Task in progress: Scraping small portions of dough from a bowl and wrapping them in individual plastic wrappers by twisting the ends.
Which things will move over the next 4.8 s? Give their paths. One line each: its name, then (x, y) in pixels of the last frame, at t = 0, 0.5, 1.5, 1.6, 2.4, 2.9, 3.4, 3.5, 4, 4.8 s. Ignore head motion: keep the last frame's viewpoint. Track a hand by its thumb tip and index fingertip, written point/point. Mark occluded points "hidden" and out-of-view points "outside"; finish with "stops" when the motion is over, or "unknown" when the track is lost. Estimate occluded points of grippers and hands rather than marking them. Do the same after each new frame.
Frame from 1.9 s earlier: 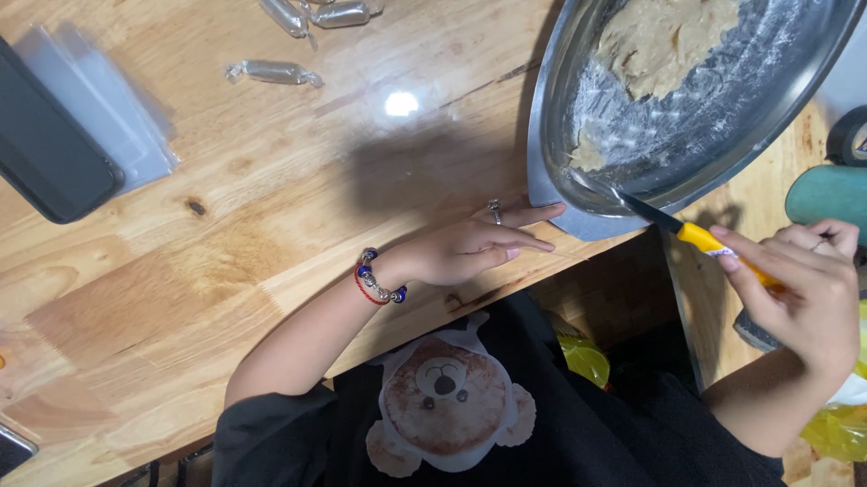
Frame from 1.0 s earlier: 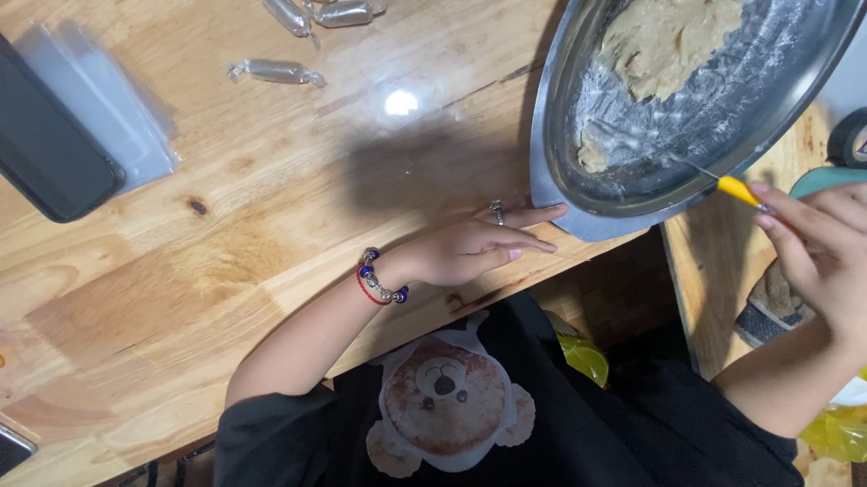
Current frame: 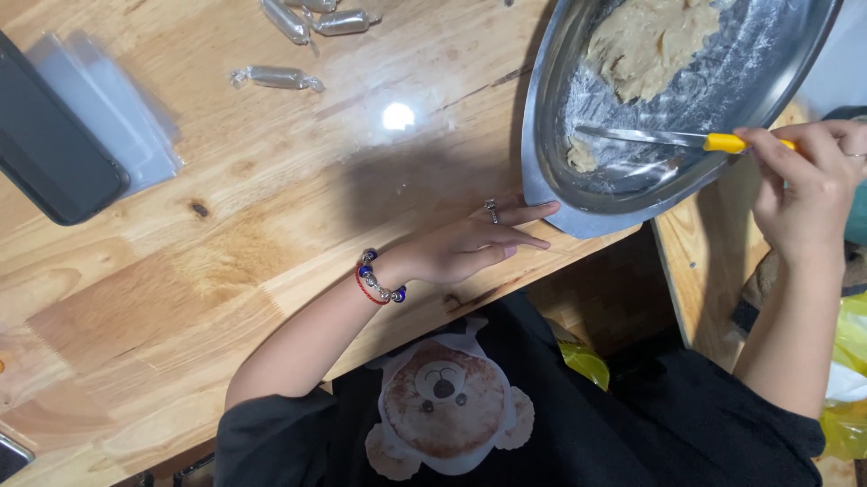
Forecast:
yellow-handled knife: (694, 141) (692, 163) (685, 205) (678, 205) (585, 274) (549, 305) (556, 309) (540, 317) (541, 312) (553, 302)
small portion of beige dough: (580, 157) (583, 171) (586, 195) (582, 189) (466, 331) (424, 338) (408, 341) (411, 346) (397, 354) (405, 360)
clear plastic wrapper: hidden hidden hidden hidden (458, 305) (422, 331) (409, 330) (410, 330) (405, 345) (409, 351)
left hand: (514, 248)/(548, 250) (513, 246)/(547, 252) (396, 189)/(433, 159) (392, 196)/(430, 165) (432, 281)/(479, 265) (398, 319)/(451, 298) (379, 325)/(433, 305) (384, 325)/(436, 307) (369, 337)/(424, 323) (375, 345)/(429, 329)
right hand: (773, 137)/(738, 134) (764, 160)/(732, 152) (719, 219)/(721, 205) (711, 221)/(706, 211) (624, 297)/(621, 274) (568, 324)/(573, 311) (580, 329)/(587, 329) (571, 330)/(564, 336) (565, 329)/(572, 335) (580, 320)/(585, 319)

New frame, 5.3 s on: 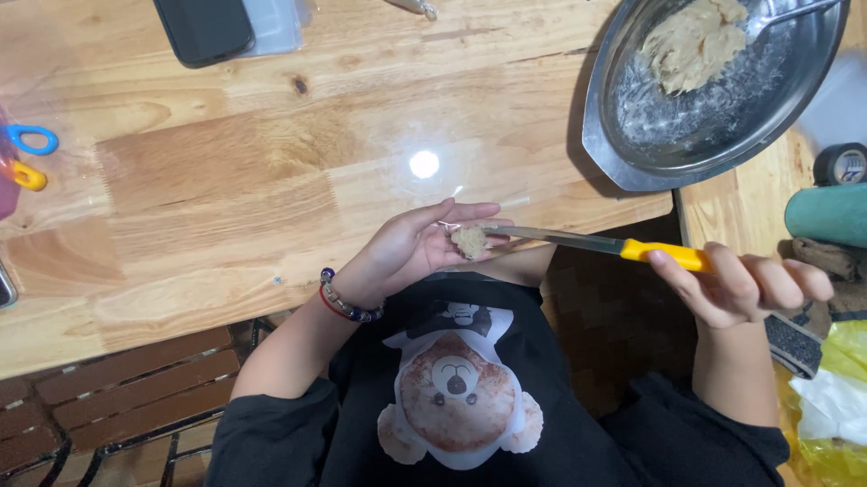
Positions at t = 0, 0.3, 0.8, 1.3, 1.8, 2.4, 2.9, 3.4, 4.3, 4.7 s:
yellow-handled knife: (612, 246) (771, 189) (754, 132) (779, 120) (779, 122) (779, 122) (779, 122) (779, 122) (646, 160) (588, 177)
small portion of beige dough: (469, 242) (439, 212) (392, 202) (391, 201) (394, 190) (377, 124) (374, 92) (361, 109) (392, 142) (412, 164)
clear plastic wrapper: (470, 227) (436, 203) (381, 195) (383, 194) (387, 190) (376, 124) (374, 92) (360, 118) (388, 143) (416, 167)
left hand: (456, 199)/(498, 210) (416, 178)/(459, 177) (363, 175)/(404, 168) (362, 172)/(403, 164) (359, 163)/(401, 145) (345, 92)/(392, 87) (338, 82)/(377, 71) (324, 83)/(358, 70) (364, 116)/(400, 111) (390, 136)/(430, 133)
right hand: (645, 261)/(651, 254) (782, 228)/(832, 193) (776, 143)/(800, 145) (824, 120)/(821, 141) (454, 211)/(452, 194) (394, 108)/(398, 103) (394, 82)/(403, 80) (619, 60)/(631, 25) unknown

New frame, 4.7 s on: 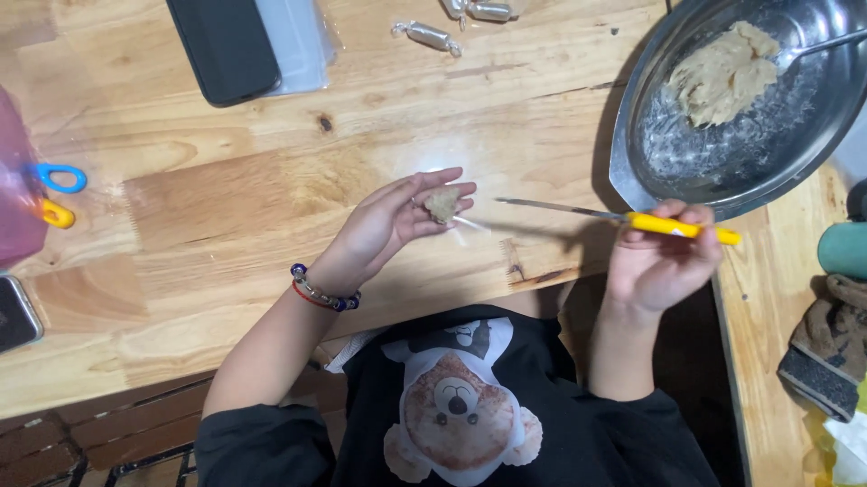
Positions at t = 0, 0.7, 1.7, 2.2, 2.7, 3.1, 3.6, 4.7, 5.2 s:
yellow-handled knife: (623, 218) (569, 228) (606, 225) (552, 242) (593, 229) (563, 231) (561, 218) (617, 227) (763, 174)
small portion of beige dough: (442, 204) (451, 231) (457, 227) (454, 237) (458, 219) (457, 216) (458, 216) (454, 214) (449, 210)
clear plastic wrapper: (446, 207) (460, 220) (458, 219) (464, 234) (464, 209) (466, 207) (458, 210) stops
left hand: (421, 177)/(460, 172) (432, 189)/(474, 197) (436, 187)/(478, 198) (433, 183)/(480, 196) (428, 181)/(475, 188) (427, 180)/(476, 184) (434, 186)/(473, 212) (424, 176)/(472, 190) (421, 174)/(467, 184)
right hand: (709, 225)/(686, 223) (652, 234)/(633, 230) (701, 228)/(668, 221) (634, 262)/(613, 252) (689, 222)/(655, 220) (654, 223)/(631, 224) (649, 205)/(627, 206) (717, 229)/(686, 228) unknown

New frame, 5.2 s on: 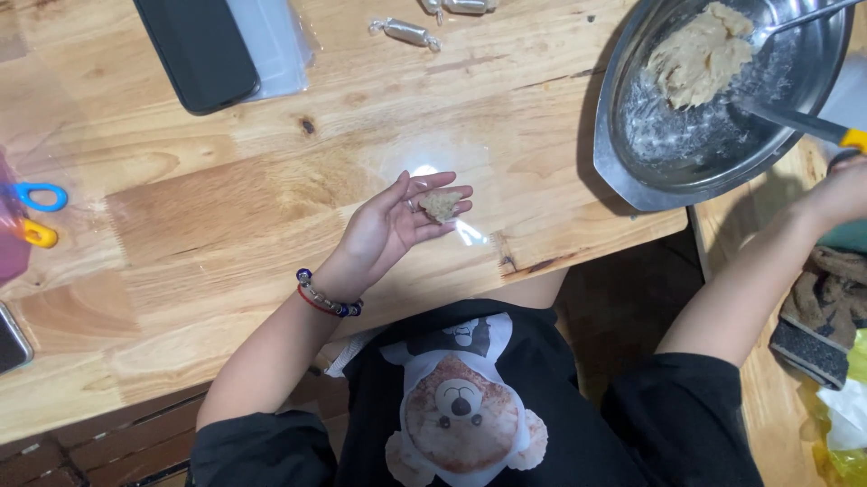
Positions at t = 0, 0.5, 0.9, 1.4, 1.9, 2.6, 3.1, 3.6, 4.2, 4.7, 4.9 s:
yellow-handled knife: (743, 152) (828, 115) (795, 127) stops
small portion of beige dough: (439, 204) (439, 201) (419, 177) (365, 142) (395, 156) (403, 158) (404, 159) (406, 171) (410, 174) (414, 172) (410, 181)
clear plastic wrapper: (447, 200) (449, 195) (419, 168) (364, 133) (392, 157) (400, 159) (404, 159) (406, 171) (409, 173) (414, 171) (410, 181)
left hand: (409, 170)/(455, 178) (406, 167)/(454, 170) (377, 149)/(421, 143) (314, 122)/(358, 100) (347, 133)/(397, 126) (415, 176)/(401, 134) (394, 151)/(396, 138) (403, 158)/(405, 144) (402, 165)/(407, 153) (408, 173)/(407, 161) (407, 176)/(408, 164)

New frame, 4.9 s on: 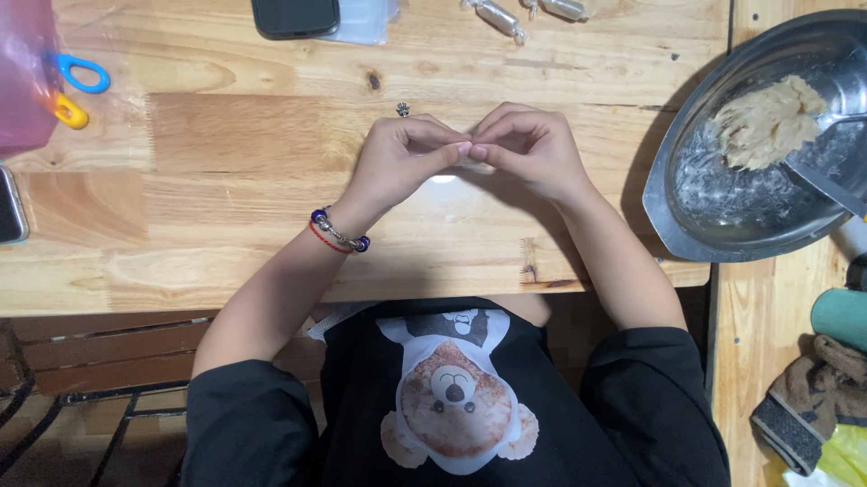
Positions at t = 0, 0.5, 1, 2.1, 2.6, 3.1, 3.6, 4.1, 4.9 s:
small portion of beige dough: (467, 161) (470, 164) (475, 148) (471, 154) (478, 152) (478, 158) (481, 148) (466, 148) (476, 152)
clear plastic wrapper: (467, 161) (470, 162) (475, 148) (471, 153) (478, 152) (478, 158) (479, 148) (466, 148) (476, 152)
left hand: (467, 154)/(471, 143) (469, 155)/(472, 145) (468, 143)/(466, 132) (465, 141)/(473, 143) (471, 146)/(473, 142) (466, 152)/(469, 151) (471, 143)/(475, 136) (460, 121)/(482, 126) (458, 139)/(463, 147)
right hand: (467, 151)/(471, 146) (471, 155)/(478, 154) (481, 139)/(484, 138) (480, 140)/(481, 145) (485, 136)/(489, 145) (482, 142)/(487, 148) (489, 135)/(489, 144) (484, 134)/(487, 139) (492, 141)/(491, 148)

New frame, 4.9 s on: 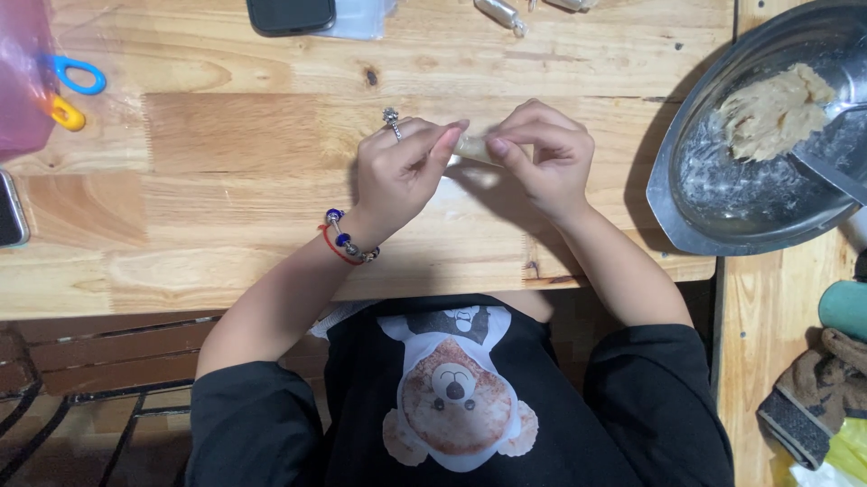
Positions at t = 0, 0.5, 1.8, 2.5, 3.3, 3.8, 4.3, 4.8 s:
small portion of beige dough: (474, 149) (480, 151) (479, 153) (486, 164) (481, 164) (478, 161) stops
clear plastic wrapper: (474, 149) (480, 151) (479, 153) (486, 164) (481, 164) (478, 161) stops
left hand: (455, 136)/(461, 144) (467, 153)/(473, 130) (459, 140)/(478, 138) (472, 160)/(489, 149) (474, 155)/(487, 150) (462, 144)/(476, 142) (474, 147)/(479, 147) (476, 149)/(478, 138)
right hand: (491, 138)/(490, 145) (490, 140)/(493, 145) (515, 128)/(511, 166) (506, 164)/(509, 182) (492, 162)/(495, 179) (509, 157)/(494, 174) (483, 151)/(481, 144) (482, 143)/(487, 140)

